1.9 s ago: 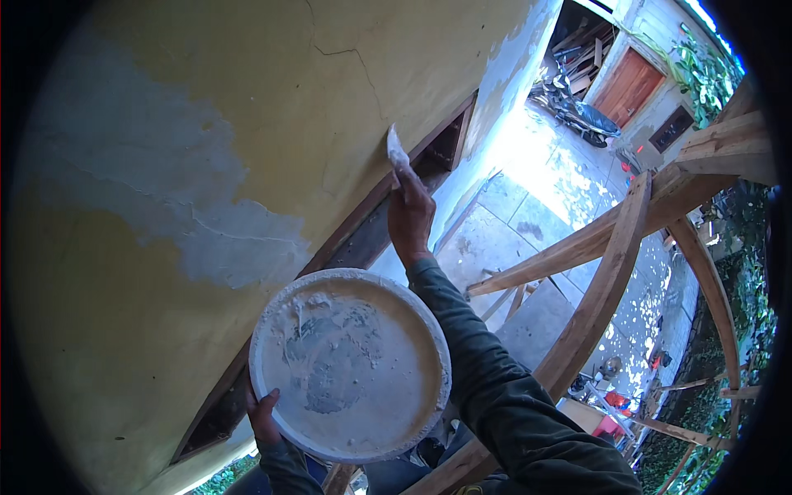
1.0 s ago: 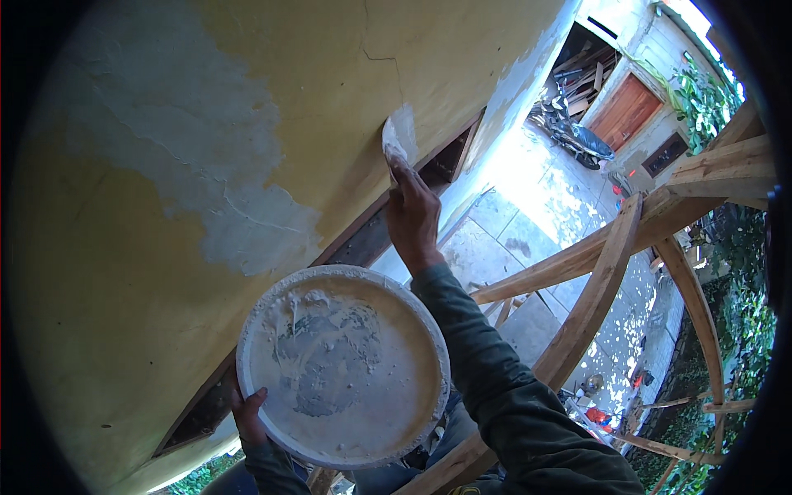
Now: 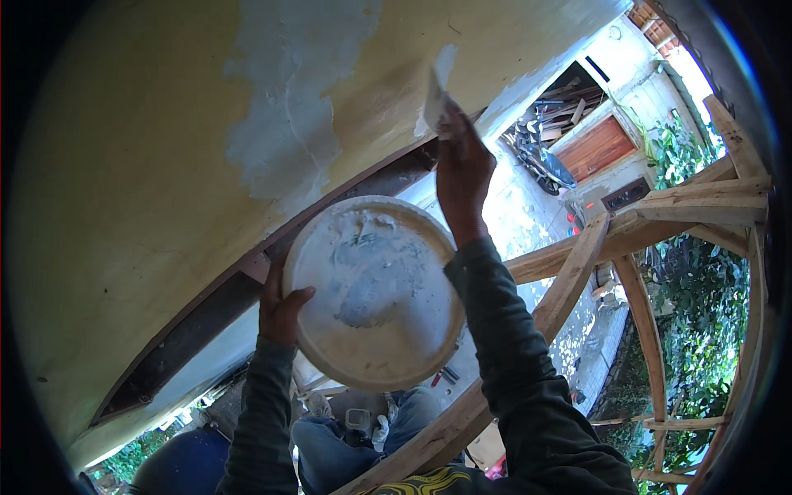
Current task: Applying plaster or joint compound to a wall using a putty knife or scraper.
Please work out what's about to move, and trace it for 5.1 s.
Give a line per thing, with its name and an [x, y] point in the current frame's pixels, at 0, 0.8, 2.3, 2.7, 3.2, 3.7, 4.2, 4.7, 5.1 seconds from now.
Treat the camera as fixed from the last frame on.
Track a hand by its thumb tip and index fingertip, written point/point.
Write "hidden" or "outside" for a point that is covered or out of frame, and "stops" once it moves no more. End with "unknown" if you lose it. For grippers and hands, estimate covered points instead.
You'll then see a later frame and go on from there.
round white plaster tray: [375, 293] [391, 286] [424, 253] [416, 250] [412, 246] [424, 237] [427, 230] [419, 239] [422, 246]
flat plaster-coated scraper: [434, 103] [451, 53] [443, 198] [427, 214] [432, 215] [496, 126] outside outside hidden
left hand: [307, 292]/[294, 247] [334, 283]/[322, 240] [368, 245]/[347, 204] [361, 242]/[338, 202] [357, 240]/[334, 200] [362, 229]/[343, 186] [364, 222]/[345, 179] [360, 231]/[337, 187] [365, 236]/[342, 193]
right hand: [447, 132]/[451, 97] [448, 90]/[448, 63] [476, 220]/[460, 203] [471, 228]/[451, 212] [468, 227]/[452, 211] [537, 143]/[523, 119] outside outside outside

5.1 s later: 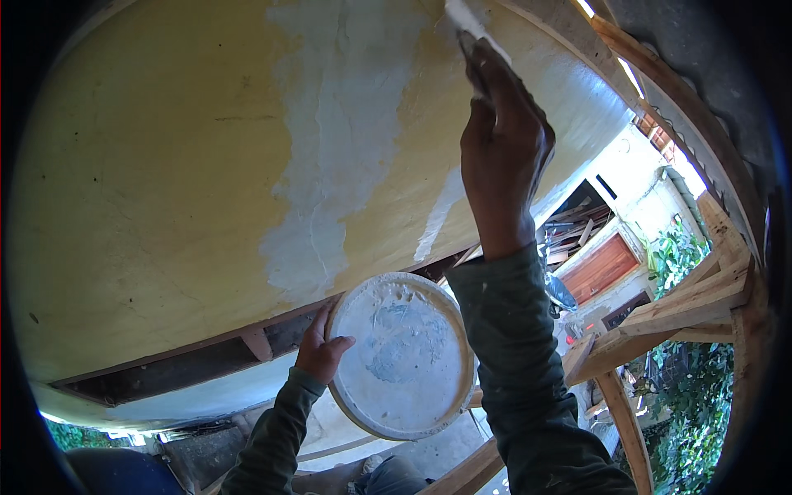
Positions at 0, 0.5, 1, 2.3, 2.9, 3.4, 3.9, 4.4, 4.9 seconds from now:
round white plaster tray: [400, 356] [399, 360] [403, 365] [400, 376] [404, 380] stops
flat plaster-coated scraper: [473, 35] [437, 71] [473, 80] [509, 124] [523, 89] [504, 124] [474, 145] [475, 148] [503, 77]
left hand: [351, 339]/[340, 298] [352, 344]/[341, 306] [354, 347]/[347, 309] [356, 360]/[348, 322] [359, 366]/[351, 326] [358, 369]/[350, 328] [356, 370]/[347, 332] stops
right hand: [491, 97]/[484, 58] [455, 117]/[440, 88] [465, 114]/[458, 86] [506, 162]/[516, 122] [523, 123]/[534, 88] [507, 153]/[516, 122] [476, 190]/[484, 153] [484, 189]/[487, 157] [516, 128]/[515, 95]

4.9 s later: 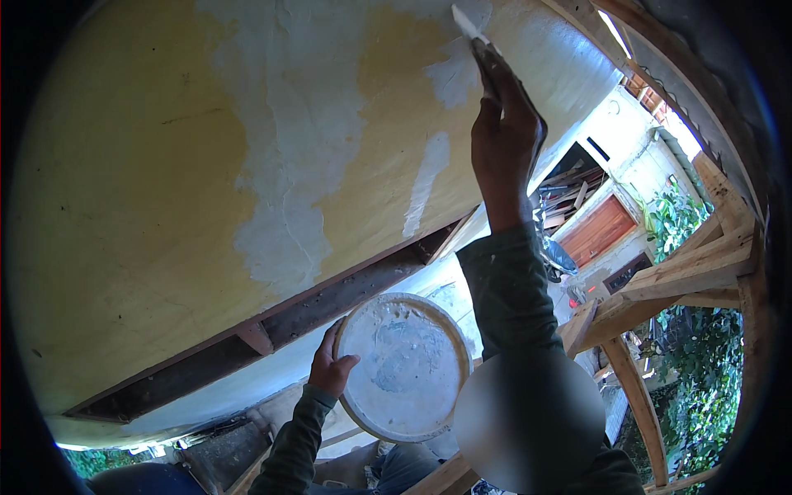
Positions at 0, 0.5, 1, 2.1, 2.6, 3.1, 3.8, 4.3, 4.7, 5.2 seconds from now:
round white plaster tray: [402, 368] [402, 371] [401, 374] [391, 373] [399, 379] [386, 378] [377, 373] [387, 376] [382, 377] [391, 359]
flat plaster-coated scraper: [474, 37] [434, 140] [426, 124] [449, 155] [392, 159] [454, 176] [448, 167] [370, 223] [345, 204] [454, 340]
left hand: [356, 358]/[344, 320] [357, 360]/[344, 323] [356, 361]/[343, 323] [349, 366]/[337, 330] [355, 370]/[343, 335] [344, 378]/[332, 342] [330, 369]/[318, 334] [339, 371]/[326, 336] [329, 369]/[320, 342] [345, 359]/[330, 324]
right hand: [493, 90]/[489, 54] [451, 177]/[447, 147] [403, 171]/[422, 131] [447, 189]/[461, 156] [381, 215]/[389, 174] [456, 193]/[465, 171] [440, 197]/[456, 172] [381, 252]/[382, 222] [346, 246]/[352, 207] [467, 349]/[467, 331]

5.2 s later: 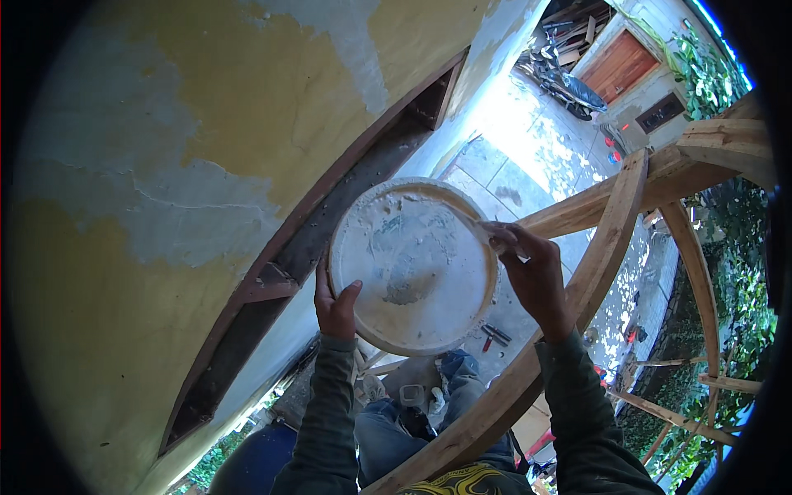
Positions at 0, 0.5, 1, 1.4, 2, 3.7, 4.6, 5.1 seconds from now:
round white plaster tray: [412, 266] [426, 274] [427, 274] [403, 267] [389, 297] [393, 281] [399, 297] [401, 296]
flat plaster-coated scraper: [478, 231] [431, 226] [415, 252] [405, 200] [368, 143] [328, 174] [372, 145] [350, 149]
left hand: [357, 285]/[332, 247] [374, 295]/[345, 253] [375, 293]/[345, 253] [353, 291]/[328, 257] [344, 316]/[320, 284] [344, 297]/[320, 268] [354, 311]/[329, 280] [355, 310]/[331, 280]
right hand: [498, 241]/[493, 217] [452, 245]/[439, 232] [451, 258]/[436, 249] [429, 218]/[417, 196] [365, 172]/[374, 144] [335, 207]/[335, 175] [380, 176]/[382, 146] [360, 177]/[361, 148]

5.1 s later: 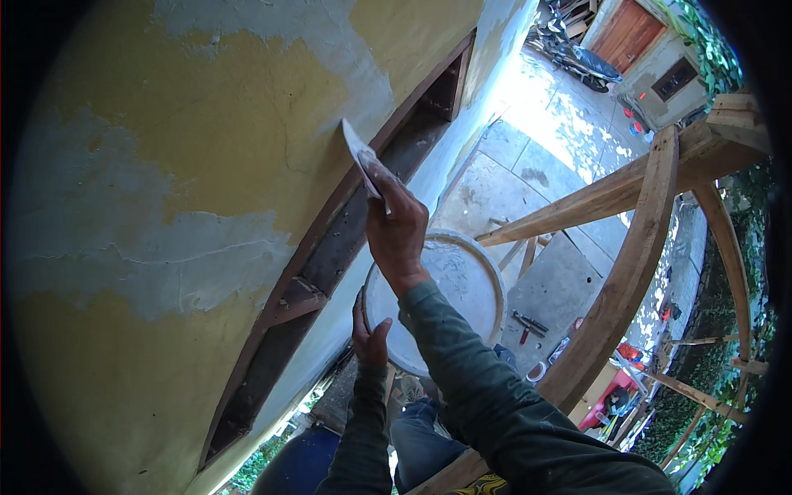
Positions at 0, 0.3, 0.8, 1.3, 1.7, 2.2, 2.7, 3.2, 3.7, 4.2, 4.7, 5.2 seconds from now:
flat plaster-coated scraper: [363, 158] [416, 104] [405, 100] [398, 162] [309, 158] [397, 97] [414, 129] [366, 181] [365, 138] [420, 100] [435, 121] [359, 136]
left hand: [387, 322]/[361, 291] [394, 324]/[369, 290] [389, 322]/[363, 289] [395, 325]/[369, 293] [384, 328]/[361, 302] [394, 328]/[369, 295] [393, 329]/[370, 298] [394, 328]/[369, 299] [394, 328]/[368, 297] [397, 335]/[372, 303] stops
right hand: [378, 187]/[375, 156] [421, 139]/[423, 107] [411, 135]/[415, 101] [402, 183]/[402, 153] [337, 200]/[323, 163] [396, 138]/[401, 103] [417, 160]/[419, 134] [384, 210]/[380, 179] [377, 179]/[373, 143] [433, 107]/[430, 91] [443, 148]/[443, 118] [371, 179]/[371, 144]

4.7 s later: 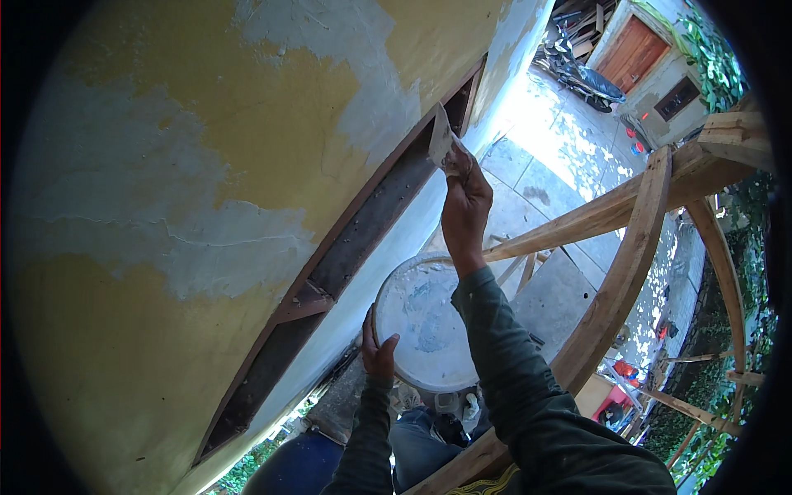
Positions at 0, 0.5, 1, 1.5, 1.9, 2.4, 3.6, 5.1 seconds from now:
round white plaster tray: [442, 322] [439, 324] [441, 324] [442, 328] [444, 326] [440, 325] [449, 302] [429, 311]
flat plaster-coated scraper: [443, 141] [376, 151] [374, 119] [402, 83] [343, 207] [363, 105] [454, 252] [421, 116]
left hand: [395, 340]/[372, 308] [394, 338]/[371, 309] [397, 337]/[373, 310] [398, 340]/[375, 313] [400, 336]/[377, 312] [394, 340]/[370, 313] [401, 335]/[364, 299] [386, 342]/[354, 309]
right hand: [450, 166]/[450, 139] [384, 191]/[386, 159] [385, 167]/[382, 130] [403, 134]/[411, 97] [370, 236]/[361, 204] [370, 167]/[373, 128] [482, 278]/[471, 258] [463, 145]/[448, 111]

